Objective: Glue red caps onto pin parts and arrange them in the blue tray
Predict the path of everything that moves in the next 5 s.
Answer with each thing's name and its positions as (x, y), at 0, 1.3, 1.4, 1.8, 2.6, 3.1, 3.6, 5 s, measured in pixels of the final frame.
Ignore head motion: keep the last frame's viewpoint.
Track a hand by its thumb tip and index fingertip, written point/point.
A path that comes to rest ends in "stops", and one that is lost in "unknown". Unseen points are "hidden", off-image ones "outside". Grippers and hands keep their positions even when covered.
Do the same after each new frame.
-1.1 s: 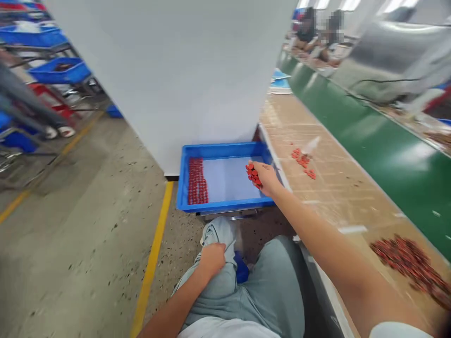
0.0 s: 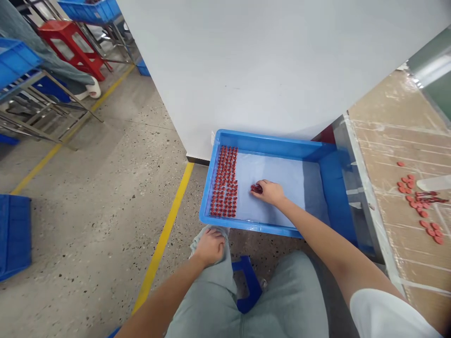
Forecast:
red-capped pin: hidden (256, 174) (251, 173) (247, 173) (239, 175) (240, 174) (240, 181) hidden
right hand: (252, 192)/(257, 186) (254, 178)/(254, 176) (249, 177)/(248, 175) (246, 177)/(244, 172) (240, 178)/(237, 174) (241, 179)/(238, 174) (237, 185)/(238, 184) (253, 185)/(253, 184)

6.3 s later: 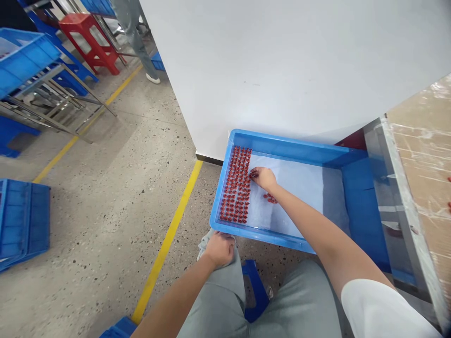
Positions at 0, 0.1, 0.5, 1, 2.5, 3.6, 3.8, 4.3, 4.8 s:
red-capped pin: hidden hidden hidden (265, 188) (254, 170) (254, 169) (254, 169) (254, 169) (250, 173)
right hand: (252, 178)/(250, 174) (252, 178)/(250, 173) (264, 187)/(263, 182) (265, 191)/(262, 189) (256, 174)/(252, 168) (253, 170)/(251, 170) (253, 171)/(250, 171) (253, 169)/(252, 171) (270, 194)/(271, 192)

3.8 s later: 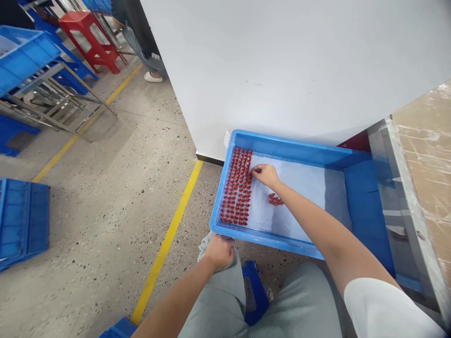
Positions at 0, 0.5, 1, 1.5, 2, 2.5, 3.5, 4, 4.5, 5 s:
bunch of red-capped pins: (275, 200) (275, 200) (275, 200) (275, 200) (275, 200) (275, 200) (275, 200) (275, 200) (283, 198) (286, 178)
red-capped pin: hidden hidden (275, 191) (269, 183) (265, 175) (264, 173) (255, 170) (252, 170) stops
right hand: (254, 172)/(251, 172) (254, 170)/(253, 172) (272, 196)/(272, 194) (265, 185)/(265, 185) (262, 179)/(262, 175) (264, 177)/(262, 170) (258, 173)/(254, 167) (275, 207)/(282, 193) (274, 198)/(278, 198) (278, 178)/(282, 180)

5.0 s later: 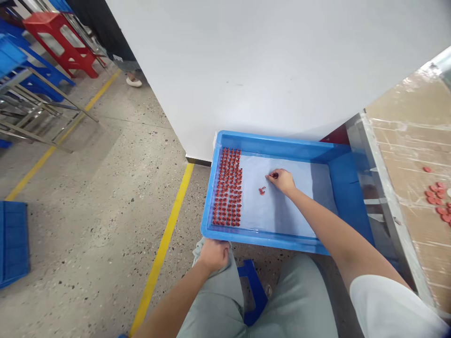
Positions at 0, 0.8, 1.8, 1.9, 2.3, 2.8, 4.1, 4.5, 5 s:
bunch of red-capped pins: (273, 176) (254, 168) (247, 170) (248, 170) (248, 170) (247, 169) (253, 172) stops
red-capped pin: hidden hidden hidden hidden hidden hidden (254, 162) (247, 162) (244, 161)
right hand: (267, 176)/(271, 178) (248, 171)/(252, 169) (248, 171)/(245, 170) (250, 171)/(246, 168) (251, 169)/(247, 163) (247, 170)/(245, 164) (252, 166)/(252, 162) (247, 165)/(246, 161) (246, 164)/(242, 160)

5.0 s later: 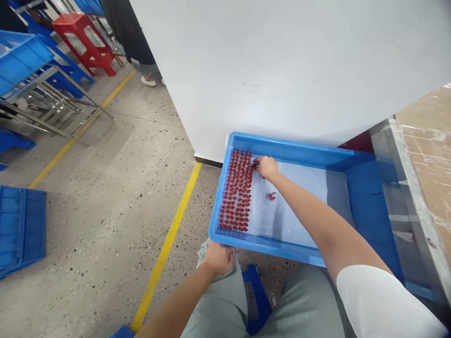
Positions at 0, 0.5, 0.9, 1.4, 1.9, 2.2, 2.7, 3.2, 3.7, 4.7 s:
red-capped pin: hidden hidden (266, 172) (265, 165) (265, 165) (260, 162) (258, 161) (253, 163) (253, 163) hidden
red-capped pin: hidden hidden hidden hidden hidden hidden hidden (272, 175) (270, 166) (259, 158)
right hand: (256, 168)/(253, 163) (271, 165)/(274, 167) (264, 171)/(268, 171) (262, 169)/(262, 163) (261, 169)/(262, 163) (259, 166)/(258, 160) (259, 163)/(256, 158) (271, 179)/(268, 173) (271, 170)/(266, 163) (260, 161)/(256, 156)

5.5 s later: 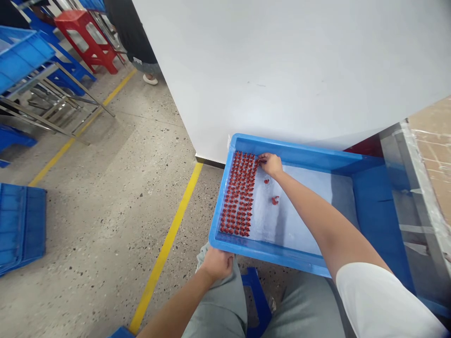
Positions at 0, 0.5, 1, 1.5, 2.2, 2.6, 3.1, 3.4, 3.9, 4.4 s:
red-capped pin: (266, 181) (266, 181) (270, 176) (270, 168) (264, 159) (263, 159) (266, 157) (261, 159) stops
right hand: (262, 164)/(257, 158) (270, 169)/(270, 167) (268, 178)/(266, 174) (267, 171)/(268, 166) (263, 161)/(262, 156) (262, 160)/(259, 156) (265, 160)/(263, 155) (260, 159)/(262, 159) stops

